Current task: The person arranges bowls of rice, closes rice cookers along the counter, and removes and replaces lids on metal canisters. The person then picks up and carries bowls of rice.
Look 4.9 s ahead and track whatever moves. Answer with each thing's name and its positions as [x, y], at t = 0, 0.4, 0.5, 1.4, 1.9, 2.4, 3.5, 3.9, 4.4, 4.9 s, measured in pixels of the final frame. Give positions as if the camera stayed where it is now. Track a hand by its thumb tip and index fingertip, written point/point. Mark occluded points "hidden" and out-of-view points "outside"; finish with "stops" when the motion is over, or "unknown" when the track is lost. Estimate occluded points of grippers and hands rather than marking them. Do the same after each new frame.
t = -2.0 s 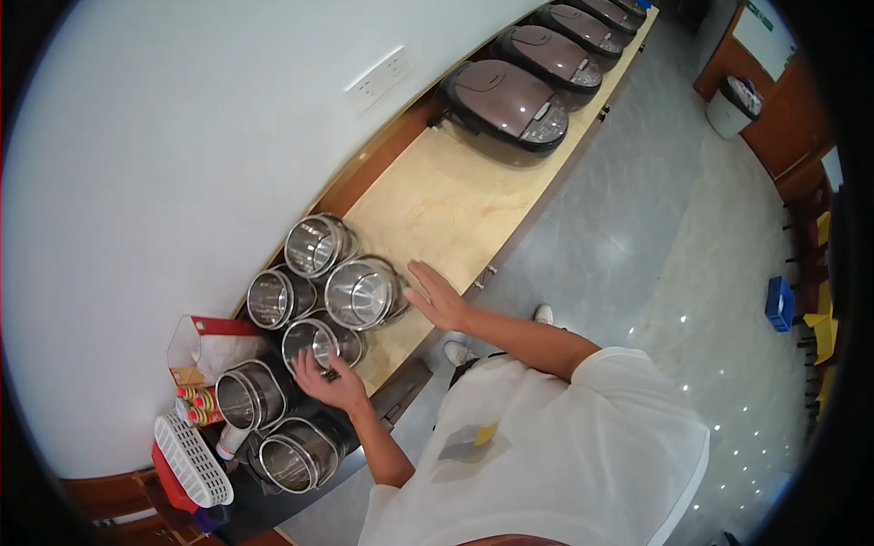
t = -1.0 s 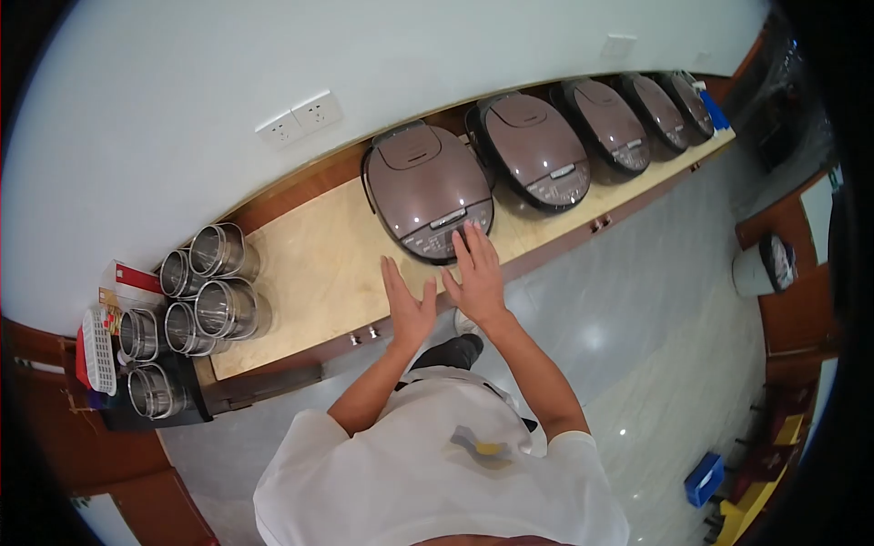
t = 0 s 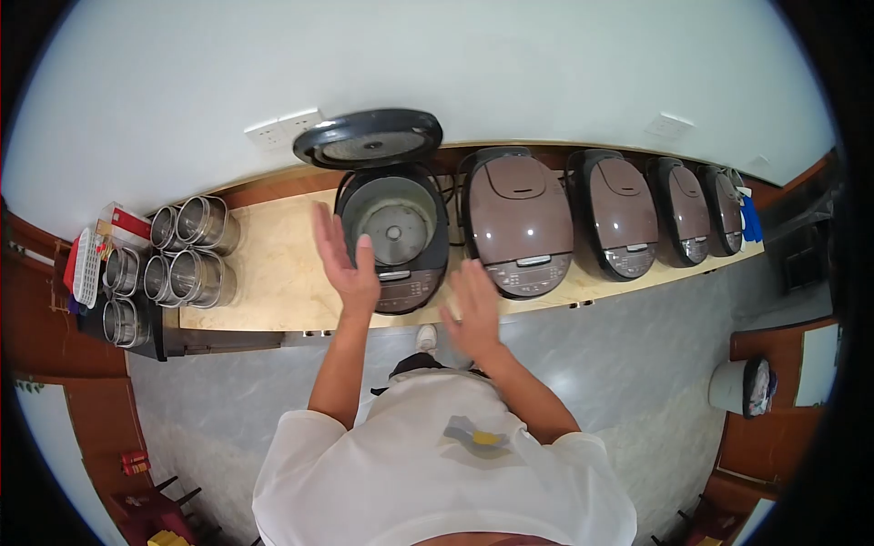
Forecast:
left hand: [369, 240]/[326, 210] [532, 299]/[536, 264] [534, 299]/[539, 263] [525, 234]/[518, 202] [540, 271]/[536, 249] [541, 273]/[540, 251] [642, 278]/[637, 252] [649, 209]/[653, 188] [677, 265]/[681, 242] [693, 266]/[698, 243]
right hand: [442, 307]/[458, 271] [525, 289]/[539, 260] [533, 289]/[540, 265] [514, 297]/[535, 269] [516, 293]/[535, 270] [518, 302]/[531, 271] [630, 275]/[630, 255] [622, 280]/[634, 253] [681, 255]/[696, 237] [694, 259]/[697, 244]

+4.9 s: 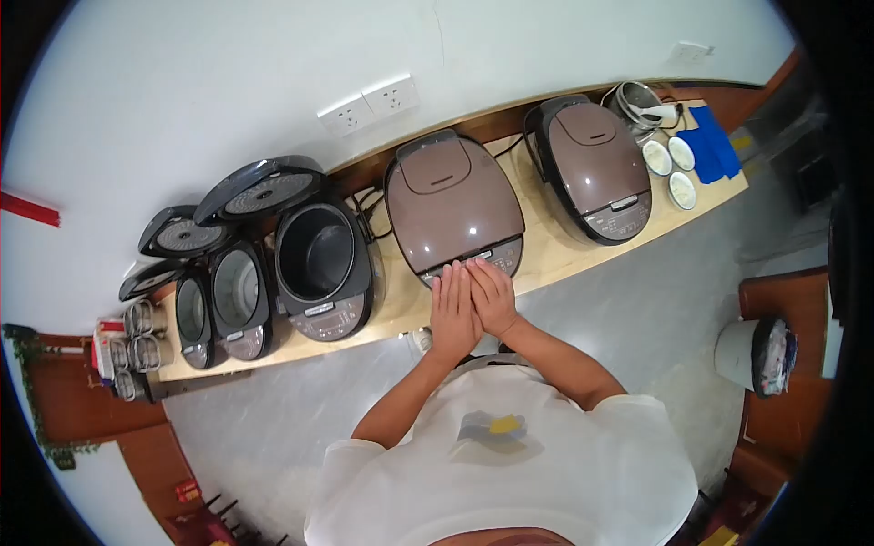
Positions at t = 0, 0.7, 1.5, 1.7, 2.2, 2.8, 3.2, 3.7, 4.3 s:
left hand: [470, 304]/[462, 270] [465, 229]/[447, 193] [629, 243]/[630, 209] [627, 244]/[626, 210] [631, 245]/[630, 211] [633, 246]/[632, 210] [645, 234]/[639, 204] [683, 220]/[669, 209] [673, 204]/[662, 188]
right hand: [467, 293]/[466, 270] [551, 264]/[567, 236] [631, 230]/[632, 208] [626, 232]/[626, 211] [628, 234]/[628, 209] [624, 242]/[628, 209] [650, 248]/[646, 221] [688, 164]/[694, 140] [669, 169]/[673, 134]

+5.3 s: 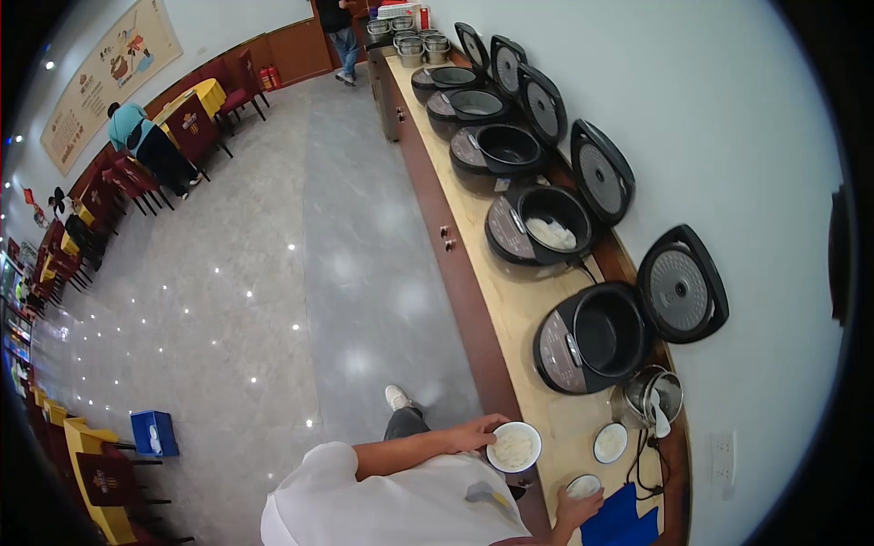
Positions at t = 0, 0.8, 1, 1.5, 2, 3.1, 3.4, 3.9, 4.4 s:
white bowl of rice: [513, 446] [351, 297] [338, 271] [328, 169] [340, 128] [366, 73] [380, 71] [393, 63] [393, 66]
white bowl of rice: [584, 489] [410, 309] [385, 261] [371, 158] [370, 127] [394, 69] [406, 69] stops
left hand: [495, 443]/[513, 425] [340, 309]/[342, 295] [329, 284]/[329, 275] [321, 183]/[318, 180] [331, 137]/[333, 135] [358, 78]/[360, 78] [372, 74]/[376, 75] [386, 66]/[394, 66] [388, 69]/[396, 69]
right hand: [563, 490]/[603, 486] [392, 328]/[429, 290] [372, 279]/[401, 244] [362, 175]/[382, 150] [360, 141]/[383, 123] [386, 80]/[406, 71] [398, 80]/[418, 73] stops

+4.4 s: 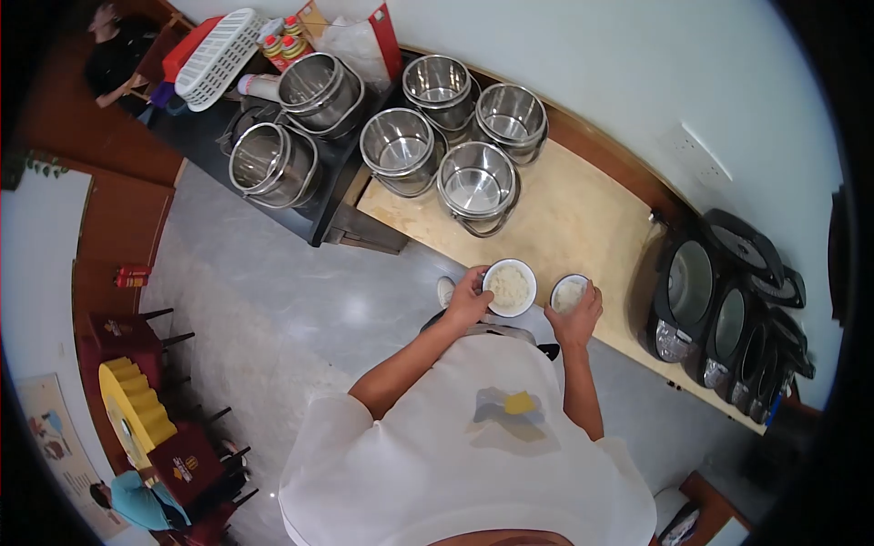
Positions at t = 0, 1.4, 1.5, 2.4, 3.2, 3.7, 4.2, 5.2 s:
white bowl of rice: [508, 288] [541, 234] [545, 231] [562, 212] [563, 211] [563, 211] [552, 234] [466, 308]
white bowl of rice: [571, 295] [612, 260] [612, 261] [617, 234] [621, 239] [621, 239] [607, 235] [558, 276]
left hand: [491, 295]/[491, 269] [525, 240]/[524, 223] [529, 236]/[528, 220] [546, 219]/[542, 213] [536, 230]/[534, 233] [544, 211]/[536, 199] [532, 233]/[534, 218] [446, 318]/[444, 295]
right hand: [549, 307]/[591, 280] [578, 265]/[624, 257] [578, 267]/[624, 261] [583, 257]/[624, 256] [578, 309]/[587, 309] [617, 268]/[620, 267] [585, 247]/[626, 228] [539, 293]/[575, 257]

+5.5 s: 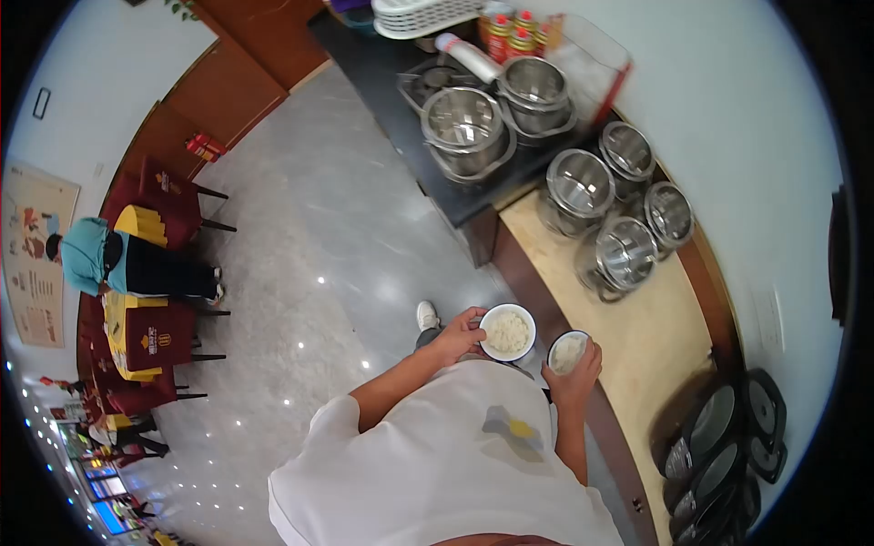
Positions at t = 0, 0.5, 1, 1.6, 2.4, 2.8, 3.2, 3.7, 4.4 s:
white bowl of rice: [507, 332] [329, 250] [305, 181] [345, 64] [375, 41] [377, 43] [377, 44] [377, 44] hidden
white bowl of rice: [569, 354] [388, 245] [339, 140] [379, 75] [399, 60] [401, 58] [402, 59] [402, 59] hidden
left hand: [484, 335]/[488, 312] [324, 267]/[324, 253] [299, 199]/[299, 193] [337, 76]/[340, 71] [367, 50]/[376, 46] [367, 52]/[376, 53] [350, 103]/[351, 107] [364, 206]/[365, 210] [451, 377]/[451, 378]
right hand: [546, 366]/[591, 336] [380, 267]/[400, 218] [332, 160]/[347, 120] [364, 86]/[391, 59] [376, 65]/[411, 60] [377, 66]/[408, 66] [352, 121]/[359, 125] [184, 208]/[185, 205] [196, 505]/[198, 502]

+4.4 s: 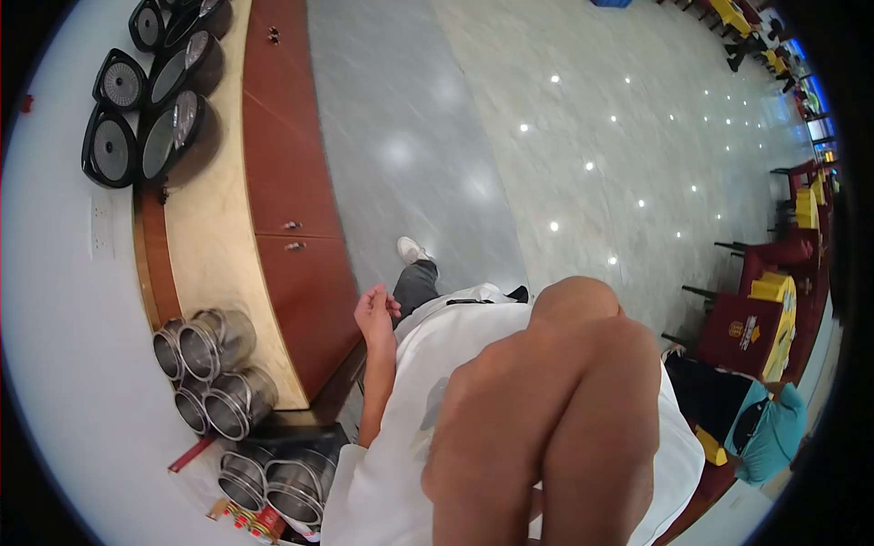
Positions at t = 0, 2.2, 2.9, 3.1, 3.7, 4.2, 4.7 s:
white bowl of rice: hidden outside outside outside outside outside [313, 52]
left hand: [380, 289]/[383, 286] [314, 2]/[317, 6] outside outside outside outside [327, 53]/[329, 72]
right hand: outside outside outside outside outside outside [323, 34]/[307, 68]

